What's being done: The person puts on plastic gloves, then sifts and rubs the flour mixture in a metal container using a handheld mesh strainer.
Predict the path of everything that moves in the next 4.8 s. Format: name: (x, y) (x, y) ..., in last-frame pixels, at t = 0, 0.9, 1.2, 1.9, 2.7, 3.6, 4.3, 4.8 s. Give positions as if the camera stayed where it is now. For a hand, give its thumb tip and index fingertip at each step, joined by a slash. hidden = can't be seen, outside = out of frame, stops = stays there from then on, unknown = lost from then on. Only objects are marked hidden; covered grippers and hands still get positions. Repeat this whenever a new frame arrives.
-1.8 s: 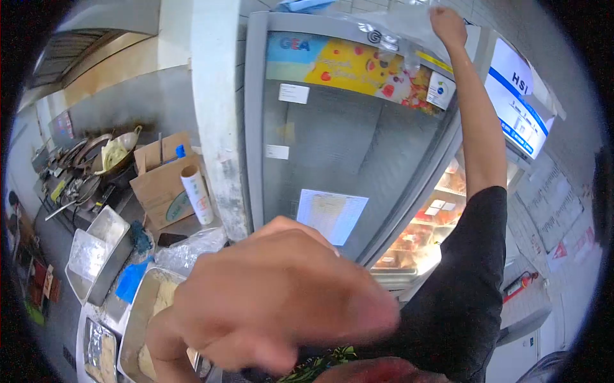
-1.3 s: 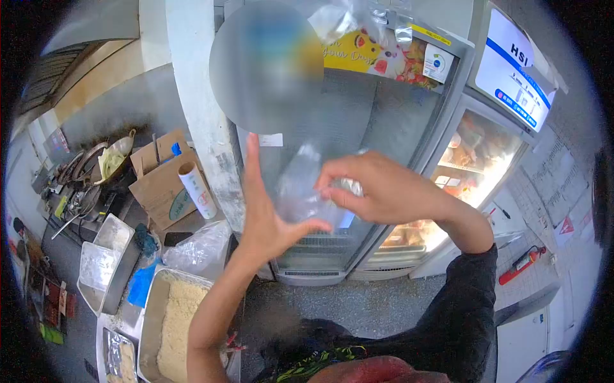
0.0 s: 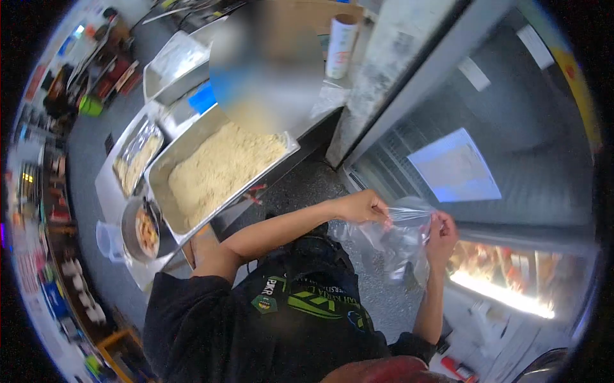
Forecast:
clear plastic gloves: (395, 239) (340, 196) (295, 160) (210, 155) (228, 108) (229, 126) (242, 109) (226, 130)
left hand: (389, 224)/(389, 224) (323, 189)/(317, 194) (297, 168)/(292, 173) (191, 170)/(197, 179) (216, 134)/(223, 145) (244, 123)/(232, 130) (233, 120)/(227, 115) (201, 128)/(199, 123)
right hand: (433, 218)/(432, 215) (361, 198)/(362, 201) (306, 179)/(302, 175) (268, 66)/(271, 65) (234, 93)/(235, 94) (211, 127)/(204, 128) (228, 65)/(224, 61) (225, 121)/(222, 124)

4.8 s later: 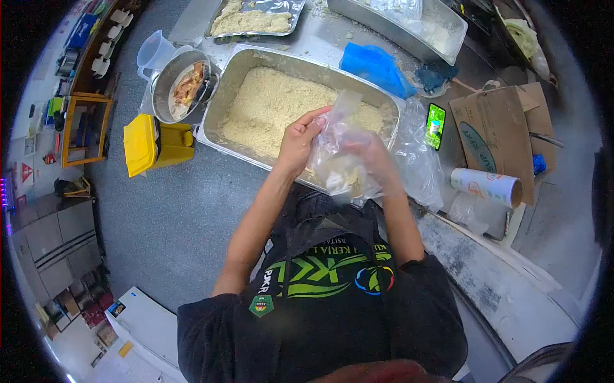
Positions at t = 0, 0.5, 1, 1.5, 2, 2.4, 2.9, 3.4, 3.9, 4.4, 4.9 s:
clear plastic gloves: (338, 153) (335, 163) (367, 157) (359, 158) (356, 163) (352, 160) (343, 151) (334, 146) (334, 148) (331, 149) (338, 171)
left hand: (323, 121)/(328, 108) (311, 140)/(316, 137) (334, 152)/(332, 153) (344, 164)/(341, 158) (332, 155)/(331, 154) (328, 150)/(323, 150) (322, 146)/(318, 147) (323, 143)/(321, 146) (324, 144)/(325, 144) (323, 146)/(323, 147) (334, 164)/(325, 162)
right hand: (347, 145)/(343, 135) (366, 154)/(365, 153) (391, 146)/(395, 147) (362, 166)/(371, 163) (425, 139)/(411, 114) (424, 140)/(416, 139) (418, 139)/(412, 146) (415, 136)/(411, 144) (411, 134)/(409, 144) (410, 135)/(406, 146) (345, 164)/(345, 164)

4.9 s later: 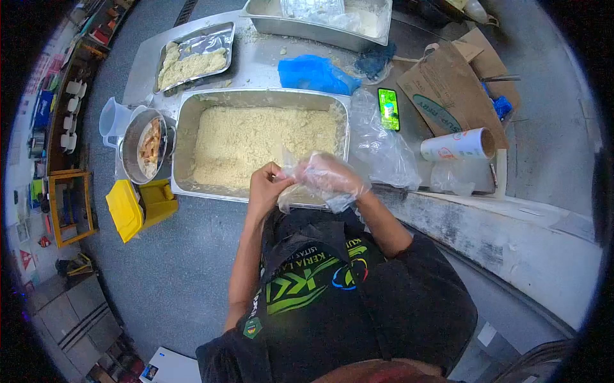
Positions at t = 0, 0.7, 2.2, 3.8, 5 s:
mesh strainer with red handle: hidden hidden hidden (269, 146) (302, 123)
clear plastic gloves: (299, 184) (315, 153) hidden hidden hidden
left hand: (293, 178)/(283, 179) (318, 175)/(319, 160) (256, 118)/(273, 107) (297, 318)/(297, 314) (169, 199)/(172, 188)
right hand: (305, 175)/(306, 175) (312, 179)/(307, 165) (312, 176)/(305, 165) (265, 177)/(270, 174) (330, 202)/(328, 191)

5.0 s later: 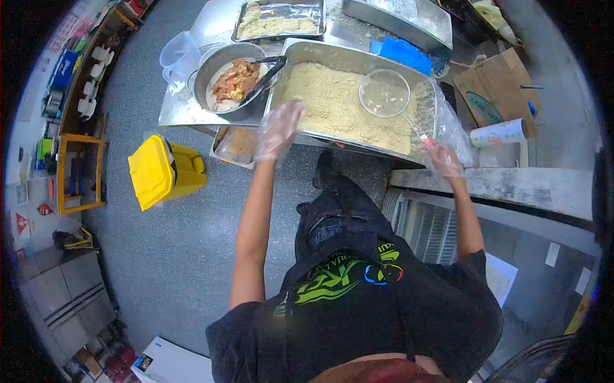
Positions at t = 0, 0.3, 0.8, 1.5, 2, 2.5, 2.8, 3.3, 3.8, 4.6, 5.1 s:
mesh strainer with red handle: (387, 96) (379, 99) (379, 99) (379, 99) (379, 99) (379, 99) (379, 99) (360, 98) (362, 94) (366, 98) (366, 98)
left hand: (297, 112)/(294, 106) (304, 101)/(300, 98) (317, 91)/(314, 82) (363, 82)/(362, 88) (349, 108)/(352, 108) (369, 80)/(358, 81) (352, 77)/(351, 86) (342, 64)/(357, 74) (341, 67)/(353, 73) (348, 71)/(356, 80) (347, 72)/(357, 79)
right hand: (434, 152)/(435, 142) (389, 103)/(385, 95) (315, 100)/(314, 92) (368, 78)/(366, 87) (373, 119)/(377, 123) (371, 89)/(367, 95) (396, 102)/(398, 106) (380, 111)/(382, 117) (383, 103)/(384, 108) (389, 110)/(390, 117) (390, 104)/(393, 114)

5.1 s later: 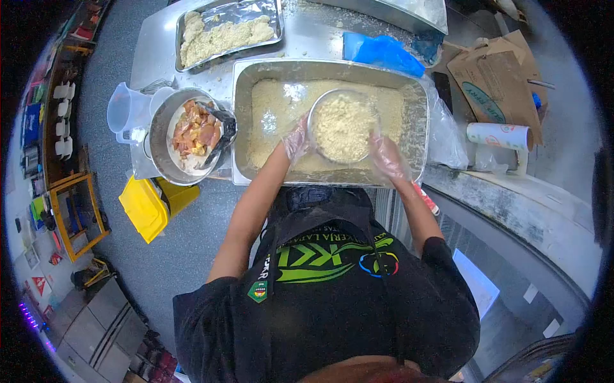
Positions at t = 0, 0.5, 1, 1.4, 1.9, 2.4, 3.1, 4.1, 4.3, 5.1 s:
mesh strainer with red handle: (344, 126) (358, 117) (362, 112) (345, 130) (347, 133) (345, 139) (356, 118) stops
left hand: (316, 108)/(330, 110) (321, 109)/(334, 116) (322, 106)/(334, 115) (319, 108)/(330, 113) (321, 109)/(332, 113) (325, 111)/(335, 111) (274, 102)/(270, 100) (285, 144)/(284, 151) (301, 140)/(304, 144) (283, 148)/(278, 145)
right hand: (373, 135)/(377, 143) (382, 133)/(385, 139) (381, 130)/(384, 139) (376, 136)/(380, 145) (380, 141)/(382, 145) (378, 145)/(381, 147) (295, 99)/(293, 95) (287, 150)/(287, 150) (308, 137)/(309, 140) (304, 119)/(310, 108)

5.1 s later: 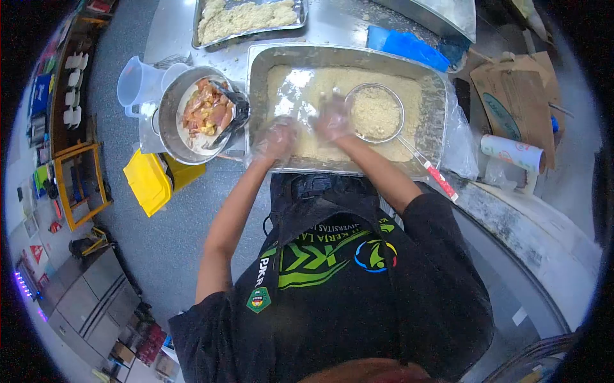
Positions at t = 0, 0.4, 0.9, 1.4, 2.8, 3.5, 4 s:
mesh strainer with red handle: (374, 113) (374, 113) (374, 113) (374, 113) (362, 107) (359, 114) (358, 117)
left hand: (295, 136)/(290, 133) (305, 133)/(298, 136) (317, 123)/(315, 127) (340, 112)/(337, 110) (320, 101)/(333, 105) stops
right hand: (320, 109)/(328, 98) (312, 138)/(319, 137) (318, 125)/(316, 130) (400, 122)/(403, 124) (387, 124)/(387, 126) (390, 127)/(390, 130) (390, 127)/(391, 132)

